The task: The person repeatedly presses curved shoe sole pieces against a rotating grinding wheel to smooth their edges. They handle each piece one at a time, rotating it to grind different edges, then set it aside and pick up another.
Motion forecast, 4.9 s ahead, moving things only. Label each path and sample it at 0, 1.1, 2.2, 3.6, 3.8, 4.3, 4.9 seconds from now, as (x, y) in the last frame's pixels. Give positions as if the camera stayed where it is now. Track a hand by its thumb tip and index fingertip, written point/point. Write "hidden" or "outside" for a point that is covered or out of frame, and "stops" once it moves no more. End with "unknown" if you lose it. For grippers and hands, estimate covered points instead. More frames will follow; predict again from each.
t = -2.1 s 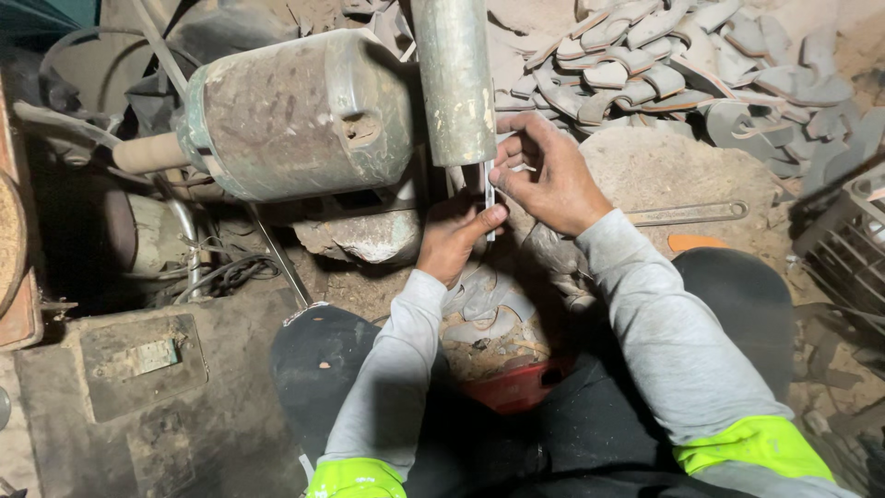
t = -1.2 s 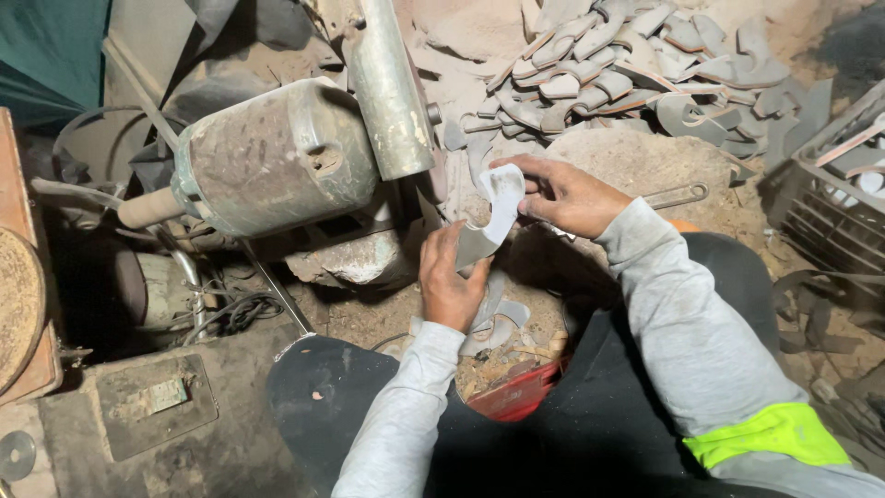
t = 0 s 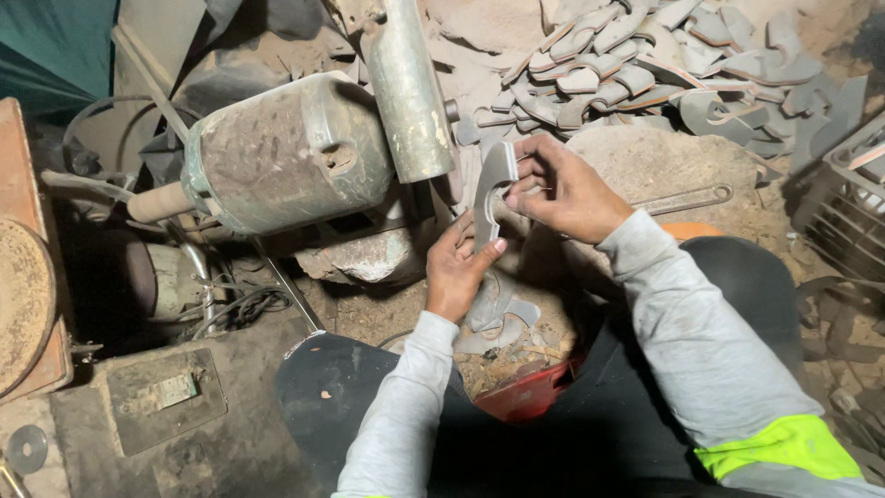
curved grey sole piece with white edge: (488, 191) (458, 201) (463, 205) (450, 230) (458, 238) (458, 229) (468, 234)
left hand: (503, 244)/(478, 207) (467, 251)/(457, 215) (470, 255)/(452, 217) (459, 258)/(457, 222) (471, 277)/(467, 245) (470, 261)/(469, 230) (482, 280)/(461, 243)
right hand: (508, 200)/(508, 164) (461, 214)/(460, 183) (462, 220)/(462, 194) (449, 217)/(453, 195) (458, 237)/(461, 219) (457, 216)/(463, 201) (474, 240)/(473, 209)

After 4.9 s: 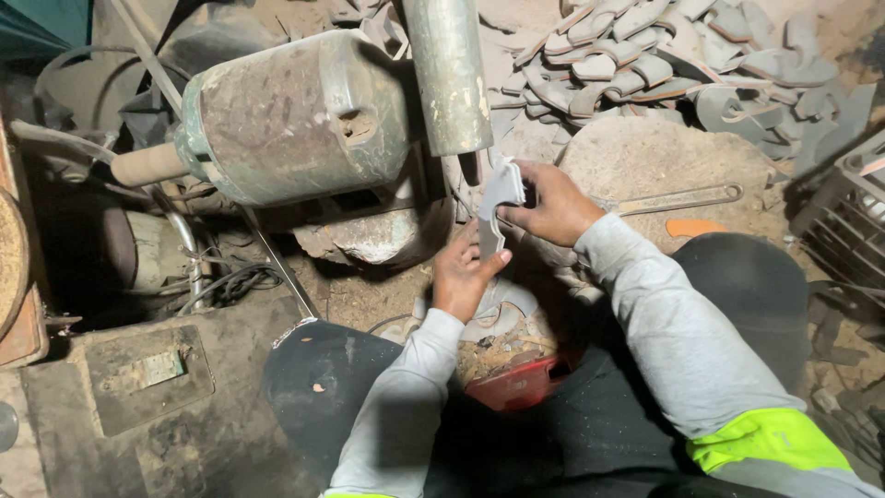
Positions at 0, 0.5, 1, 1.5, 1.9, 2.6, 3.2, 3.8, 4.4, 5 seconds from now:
curved grey sole piece with white edge: (495, 205) (491, 207) (489, 192) (524, 237) (548, 262) (551, 236) (543, 223) (276, 479) outside hidden
curved grey sole piece with orange-striped edge: hidden hidden hidden hidden hidden hidden hidden (487, 293) (480, 290) (543, 168)
left hand: (507, 256)/(484, 216) (502, 254)/(471, 216) (500, 227)/(494, 185) (493, 258)/(475, 243) (501, 275)/(496, 237) (554, 290)/(533, 256) (543, 284)/(528, 237) (298, 474)/(267, 469) (291, 433)/(265, 409) (538, 232)/(529, 220)
right hand: (503, 211)/(503, 178) (508, 215)/(506, 179) (494, 179)/(501, 160) (554, 231)/(540, 212) (569, 242)/(555, 226) (570, 194)/(562, 187) (573, 161)/(560, 165) (493, 295)/(483, 280) (478, 287)/(478, 271) (539, 132)/(531, 135)

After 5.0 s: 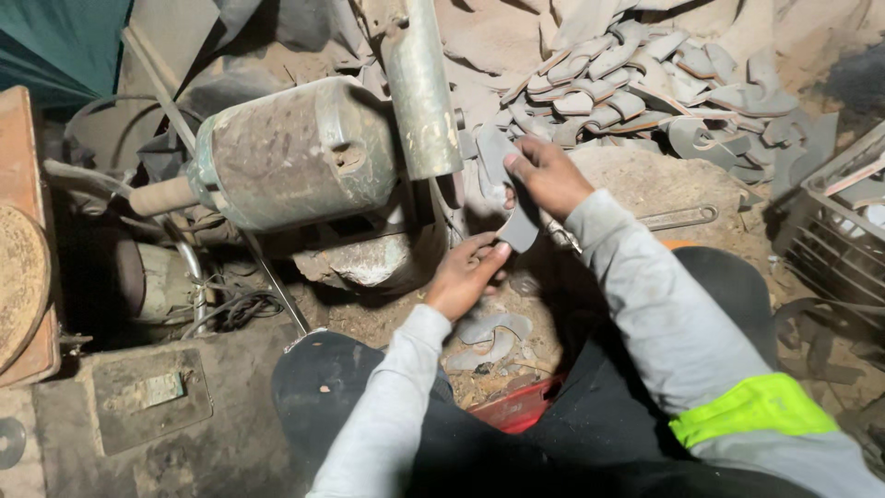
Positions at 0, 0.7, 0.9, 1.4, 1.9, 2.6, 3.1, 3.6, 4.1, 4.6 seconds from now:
curved grey sole piece with orange-striped edge: (509, 191) (486, 183) (485, 179) (496, 215) (494, 198) (522, 228) (509, 194) (501, 195) (509, 194) (486, 194)
left hand: (506, 248)/(501, 239) (489, 220)/(505, 231) (486, 215)/(505, 225) (505, 253)/(508, 258) (498, 237)/(511, 245) (549, 264)/(548, 266) (574, 235)/(566, 261) (573, 232)/(570, 249) (551, 235)/(559, 246) (470, 234)/(466, 234)
right hand: (503, 160)/(498, 163) (482, 156)/(485, 160) (482, 151)/(483, 154) (491, 186)/(498, 190) (487, 169)/(495, 175) (504, 203)/(510, 207) (496, 180)/(501, 177) (491, 179)/(498, 172) (492, 168)/(495, 158) (499, 188)/(490, 178)

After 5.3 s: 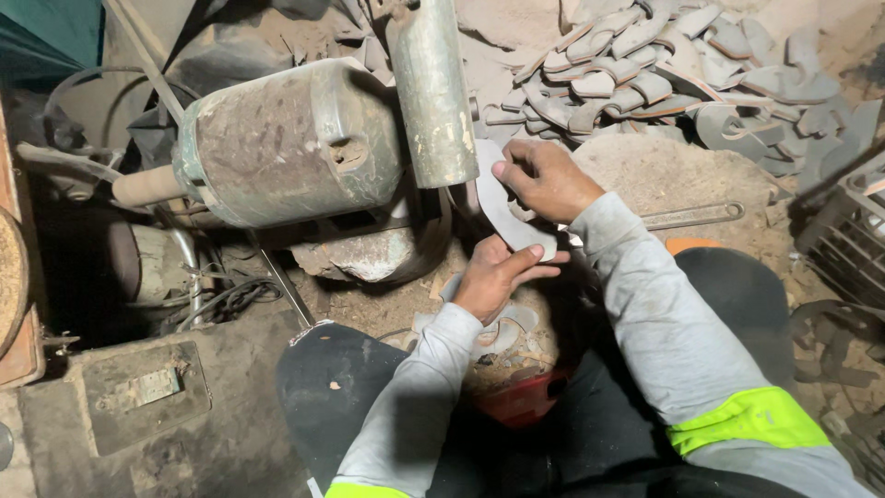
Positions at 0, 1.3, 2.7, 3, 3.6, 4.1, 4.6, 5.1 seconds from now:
curved grey sole piece with orange-striped edge: (502, 210) (508, 229) (535, 199) (536, 196) (520, 221) (512, 171) (514, 159) (500, 171)
left hand: (538, 250)/(550, 238) (549, 269)/(552, 260) (564, 241)/(573, 256) (565, 238)/(574, 254) (569, 260)/(561, 252) (584, 186)/(607, 170) (617, 129)/(625, 111) (558, 213)/(566, 198)
right hand: (498, 169)/(513, 175) (497, 193)/(516, 193) (513, 171)/(510, 172) (508, 166)/(509, 168) (515, 223)/(533, 194) (513, 178)/(529, 172) (514, 173)/(520, 163) (502, 172)/(517, 167)

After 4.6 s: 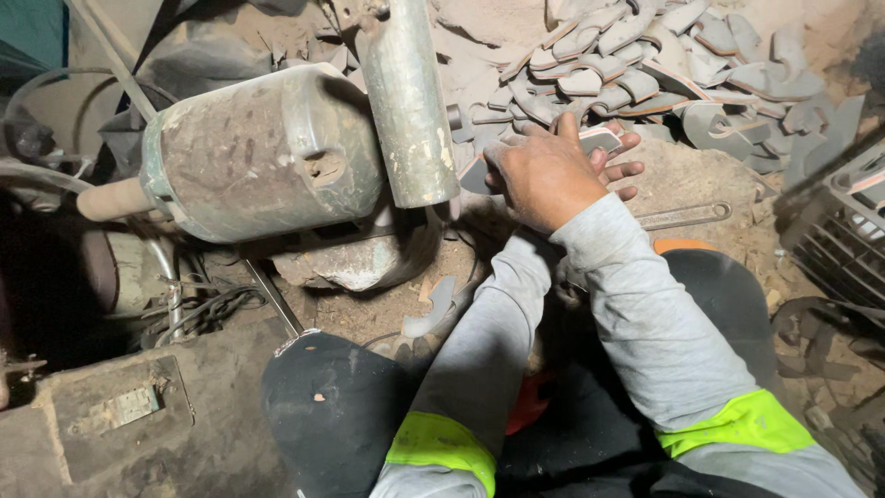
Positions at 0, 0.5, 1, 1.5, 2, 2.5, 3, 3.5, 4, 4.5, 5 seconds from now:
curved grey sole piece with orange-striped edge: (498, 166) (484, 178) (476, 162) (475, 163) (517, 224) (497, 218) (508, 225) (527, 223) (489, 191) (490, 197) (492, 183)
left hand: (602, 135)/(610, 115) (544, 220)/(552, 204) (500, 226)/(500, 226) (516, 233)/(502, 245) (517, 268)/(513, 258) (510, 266)/(507, 252) (485, 251)/(505, 274) (486, 256)/(523, 292) (500, 249)/(471, 218) (501, 242)/(513, 234) (562, 235)/(567, 234)
right hand: (497, 181)/(503, 171) (485, 180)/(500, 175) (474, 153)/(488, 156) (471, 165)/(490, 167) (530, 223)/(514, 206) (530, 200)/(520, 182) (551, 163)/(554, 151) (541, 201)/(521, 184) (499, 200)/(501, 180) (501, 174)/(506, 174) (504, 190)/(518, 183)

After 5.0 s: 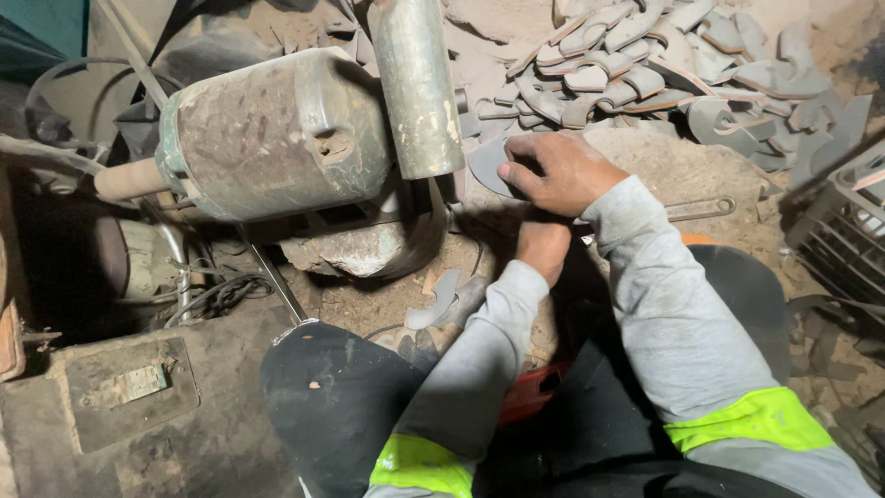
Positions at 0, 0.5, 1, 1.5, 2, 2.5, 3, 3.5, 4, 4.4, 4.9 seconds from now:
curved grey sole piece with orange-striped edge: (494, 169) (487, 156) (479, 148) (476, 143) (500, 187) (485, 169) (470, 188) (469, 191) (473, 208) (486, 203) (472, 197)
left hand: (562, 223)/(567, 222) (555, 198)/(566, 196) (503, 208)/(504, 226) (498, 204)/(499, 225) (490, 251)/(481, 209) (492, 225)/(482, 209) (481, 210)/(475, 198) (480, 214)/(476, 201) (494, 264)/(480, 232) (500, 260)/(473, 219) (483, 218)/(480, 201)
right hand: (505, 172)/(519, 166) (495, 158)/(510, 152) (477, 150)/(494, 147) (471, 147)/(486, 140) (513, 179)/(511, 167) (492, 199)/(491, 153) (473, 185)/(475, 134) (475, 187)/(474, 139) (486, 238)/(483, 200) (497, 228)/(496, 194) (475, 183)/(478, 147)

